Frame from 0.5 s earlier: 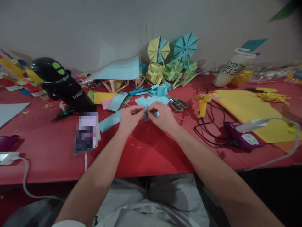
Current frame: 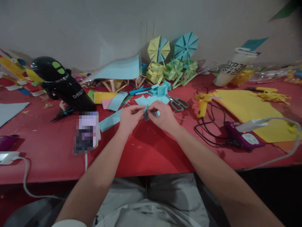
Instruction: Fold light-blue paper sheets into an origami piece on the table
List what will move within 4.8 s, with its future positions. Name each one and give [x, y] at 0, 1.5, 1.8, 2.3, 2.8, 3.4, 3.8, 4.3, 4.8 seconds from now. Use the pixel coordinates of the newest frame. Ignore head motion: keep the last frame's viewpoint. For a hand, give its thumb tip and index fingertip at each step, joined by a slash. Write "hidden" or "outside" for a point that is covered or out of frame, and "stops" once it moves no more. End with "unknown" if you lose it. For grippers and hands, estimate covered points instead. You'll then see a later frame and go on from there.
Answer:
left hand: [146, 110]/[146, 107] [140, 105]/[138, 102] [140, 105]/[138, 102] [147, 114]/[144, 108] [149, 114]/[146, 110] [150, 114]/[146, 110] [151, 116]/[147, 114] [151, 115]/[146, 112] [149, 115]/[145, 112]
right hand: [150, 112]/[149, 114] [146, 110]/[150, 114] [146, 111]/[152, 116] [151, 106]/[156, 111] [148, 109]/[154, 114] [148, 106]/[151, 113] [152, 103]/[154, 110] [148, 107]/[155, 114] [148, 112]/[155, 117]

